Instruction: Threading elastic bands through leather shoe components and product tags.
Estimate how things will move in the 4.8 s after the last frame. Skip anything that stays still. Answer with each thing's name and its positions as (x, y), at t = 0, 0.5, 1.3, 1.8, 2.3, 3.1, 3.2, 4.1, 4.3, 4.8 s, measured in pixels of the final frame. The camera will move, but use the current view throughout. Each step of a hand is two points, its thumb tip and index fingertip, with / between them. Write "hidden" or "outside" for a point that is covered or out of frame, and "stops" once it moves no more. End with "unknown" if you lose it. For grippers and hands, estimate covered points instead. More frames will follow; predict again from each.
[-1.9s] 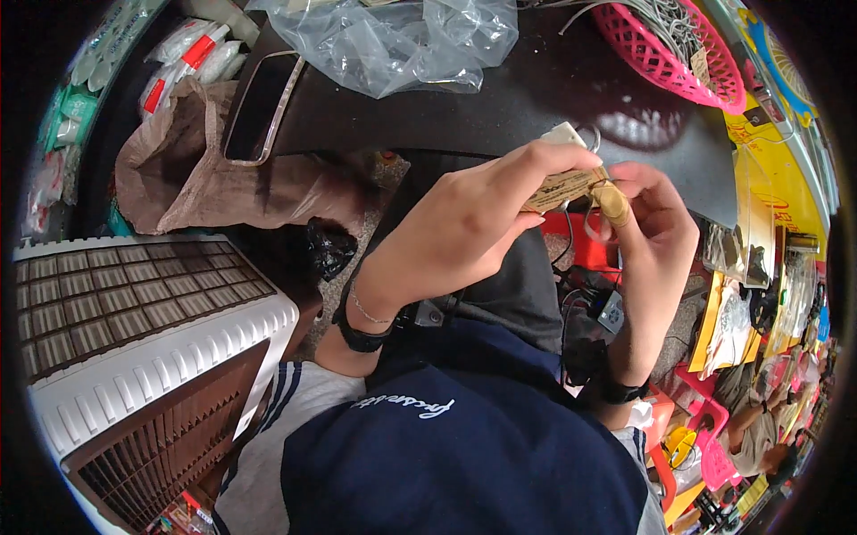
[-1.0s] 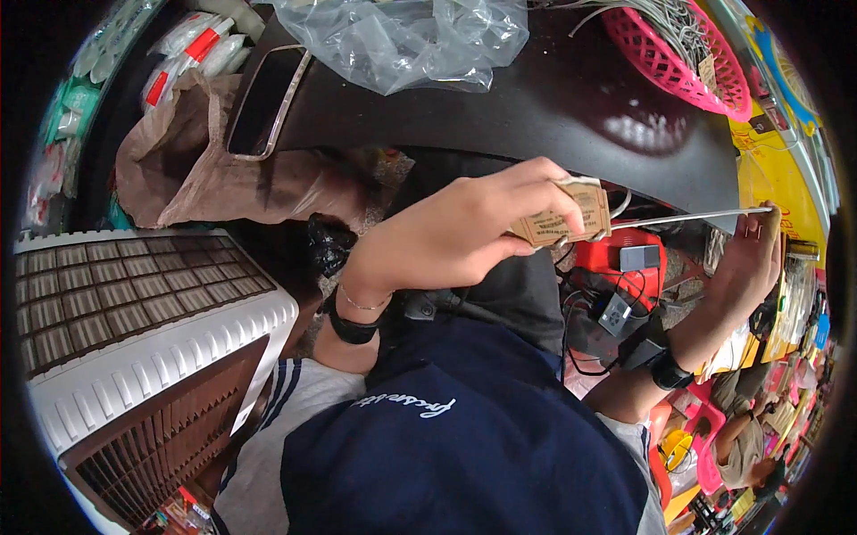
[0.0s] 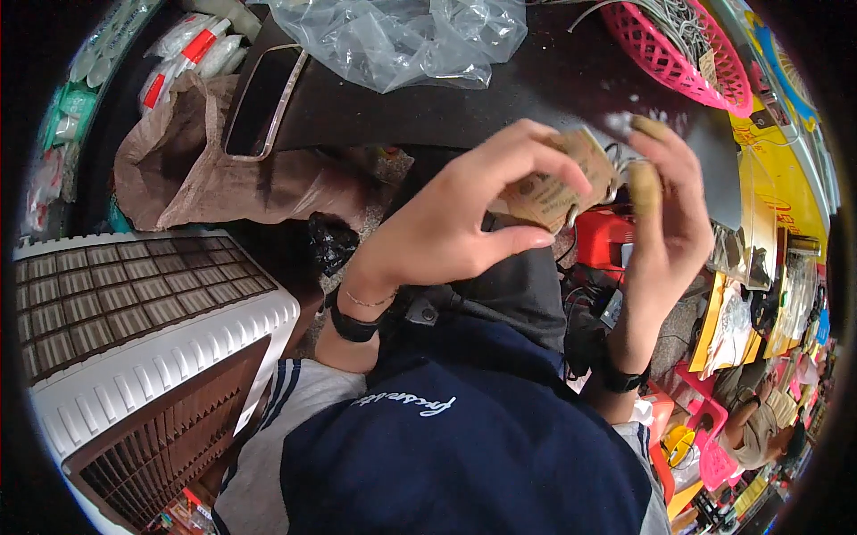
brown tag stack with gray cord: (556, 185) (544, 146) (545, 147) (553, 157) (545, 172) (536, 155) (533, 153) (548, 167) (544, 164) (555, 167)
left hand: (535, 241)/(579, 193) (554, 226)/(561, 130) (558, 218)/(560, 136) (562, 229)/(569, 149) (541, 227)/(561, 166) (534, 220)/(547, 146) (529, 217)/(544, 141) (561, 222)/(562, 163) (547, 215)/(550, 153) (553, 224)/(560, 162)
right hand: (631, 166)/(638, 146) (563, 212)/(572, 193) (576, 190)/(593, 172) (604, 193)/(614, 163) (625, 177)/(642, 153) (606, 191)/(612, 172) (576, 208)/(576, 181) (613, 164)/(622, 156) (623, 161)/(622, 144) (652, 158)/(655, 137)

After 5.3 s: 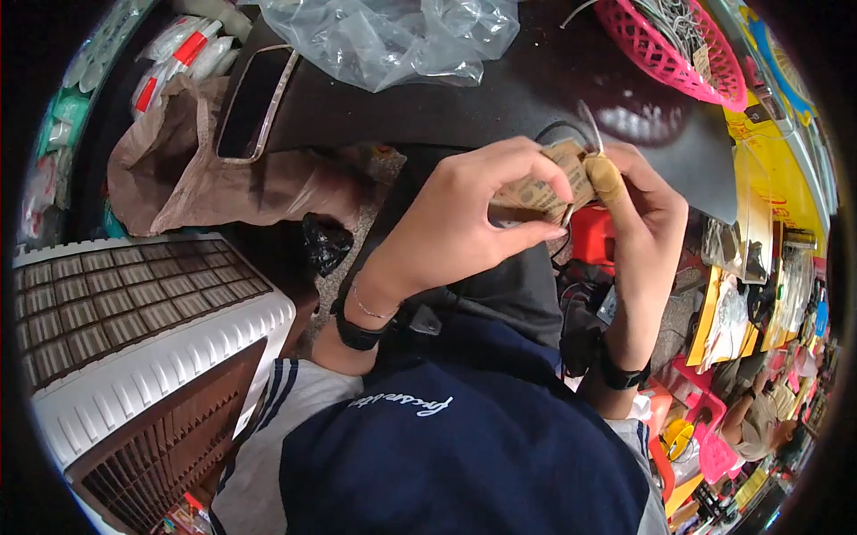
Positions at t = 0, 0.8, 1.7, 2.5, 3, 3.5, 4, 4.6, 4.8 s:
brown tag stack with gray cord: (546, 187) (568, 228) (548, 242) (528, 210) (521, 232) (518, 188) (522, 195) (515, 189) (501, 166)
left hand: (550, 224)/(558, 193) (553, 246)/(562, 234) (551, 267)/(578, 236) (539, 232)/(555, 182) (539, 239)/(562, 186) (537, 208)/(532, 135) (544, 225)/(532, 137) (536, 217)/(503, 129) (519, 190)/(459, 102)
right hand: (594, 170)/(588, 160) (693, 123)/(658, 114) (750, 146)/(736, 104) (709, 153)/(712, 121) (767, 201)/(780, 190) (757, 329)/(708, 302) (567, 210)/(564, 193) (567, 210)/(574, 188) (565, 219)/(573, 183)

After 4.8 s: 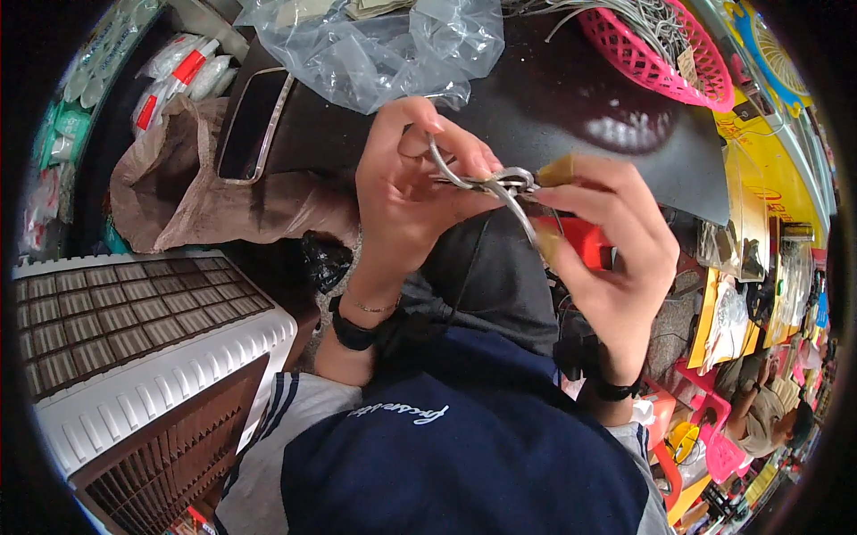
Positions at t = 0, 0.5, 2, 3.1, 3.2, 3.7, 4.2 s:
brown tag stack with gray cord: (485, 185) (501, 194) (503, 189) (524, 204) (523, 204) (515, 200) (500, 197)
left hand: (503, 206)/(442, 126) (486, 186)/(421, 109) (531, 219)/(469, 182) (529, 245)/(541, 168) (532, 248)/(542, 167) (534, 249)/(534, 159) (521, 240)/(514, 153)
right hand: (549, 232)/(553, 197) (542, 233)/(559, 201) (553, 209)/(579, 186) (572, 216)/(551, 203) (572, 212)/(552, 197) (567, 219)/(545, 207) (564, 229)/(539, 221)

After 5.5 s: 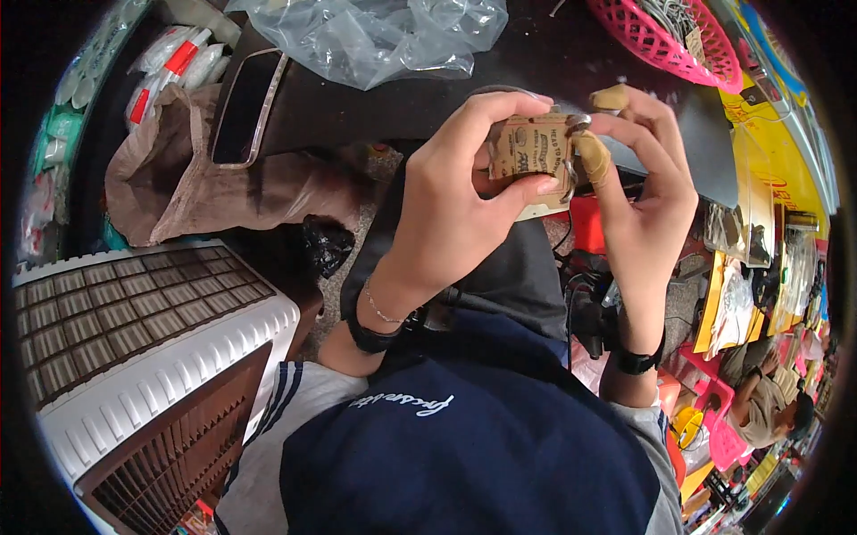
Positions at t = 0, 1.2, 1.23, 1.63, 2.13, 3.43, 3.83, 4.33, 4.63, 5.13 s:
brown tag stack with gray cord: (532, 154) (549, 199) (546, 196) (549, 190) (564, 181) (536, 189) (538, 251) (568, 248) (550, 241) (553, 256)
left hand: (543, 181)/(537, 110) (549, 220)/(546, 124) (547, 215)/(541, 121) (556, 219)/(537, 113) (542, 233)/(562, 115) (546, 194)/(545, 143) (546, 246)/(578, 237) (559, 266)/(581, 247) (556, 257)/(580, 238) (548, 234)/(589, 228)
right hand: (590, 148)/(598, 126) (641, 143)/(637, 135) (630, 152)/(623, 145) (586, 170)/(588, 144) (617, 159)/(621, 135) (574, 176)/(562, 160) (677, 123)/(651, 130) (716, 106)/(677, 83) (735, 126)/(697, 58) (744, 149)/(737, 108)

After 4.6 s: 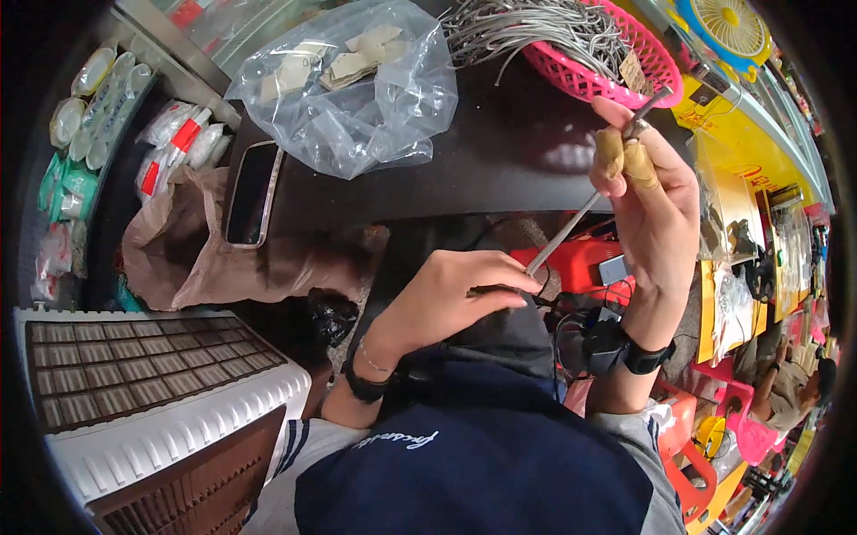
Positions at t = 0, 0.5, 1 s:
left hand: (516, 302)/(533, 282) (502, 285)/(533, 273) (483, 252)/(491, 235)
right hand: (635, 152)/(597, 102) (654, 166)/(642, 131) (522, 287)/(518, 270)

